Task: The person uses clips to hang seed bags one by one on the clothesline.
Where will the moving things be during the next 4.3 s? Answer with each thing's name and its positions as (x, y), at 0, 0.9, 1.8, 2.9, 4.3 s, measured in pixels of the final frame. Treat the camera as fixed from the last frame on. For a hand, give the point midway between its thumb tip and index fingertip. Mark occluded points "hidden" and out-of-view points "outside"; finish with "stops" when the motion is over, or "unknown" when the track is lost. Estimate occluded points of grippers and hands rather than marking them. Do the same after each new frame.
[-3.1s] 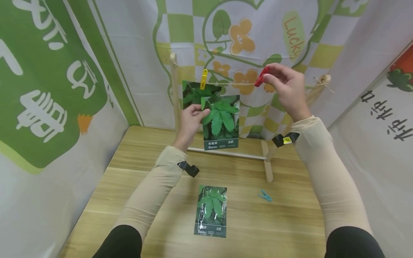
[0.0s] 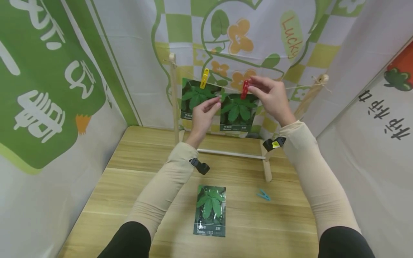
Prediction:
left hand: (214, 101) (212, 111) (209, 125) (206, 144) (204, 163)
right hand: (242, 84) (244, 104) (242, 124) (243, 144) (245, 168)

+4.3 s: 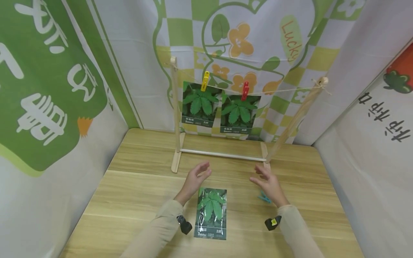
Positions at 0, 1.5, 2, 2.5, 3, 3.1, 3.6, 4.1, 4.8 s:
blue clip: (265, 198) (263, 192) (264, 193) (262, 193) (262, 193) (262, 193) (263, 193) (263, 193) (263, 189)
left hand: (205, 165) (211, 186) (209, 186) (201, 187) (204, 189) (205, 189) (206, 193) (204, 191) (202, 187)
right hand: (246, 170) (249, 187) (251, 190) (251, 192) (251, 192) (252, 193) (252, 193) (252, 191) (251, 186)

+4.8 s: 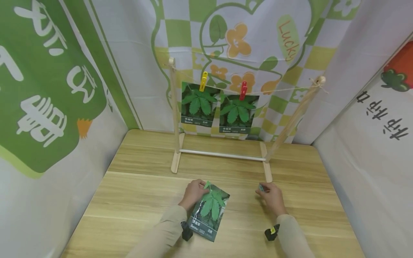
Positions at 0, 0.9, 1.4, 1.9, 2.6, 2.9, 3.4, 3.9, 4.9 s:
green seed bag: (209, 211) (211, 203) (216, 191) (219, 179) (223, 161) (224, 156) (228, 151) (236, 144) (255, 134)
blue clip: (263, 188) (263, 183) (265, 175) (271, 162) (277, 145) (277, 140) (280, 130) (285, 117) (292, 87)
left hand: (202, 187) (201, 181) (201, 171) (202, 162) (206, 145) (207, 142) (209, 135) (217, 128) (236, 119)
right hand: (251, 185) (252, 181) (255, 173) (263, 161) (268, 145) (269, 140) (272, 131) (277, 116) (288, 81)

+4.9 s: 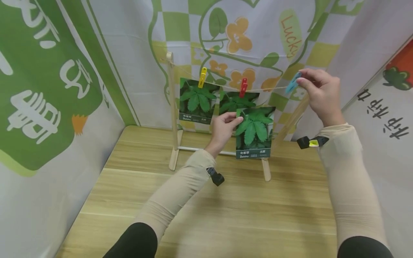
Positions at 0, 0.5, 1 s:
green seed bag: (255, 133) (268, 127) (279, 120)
left hand: (235, 117) (248, 112) (256, 106)

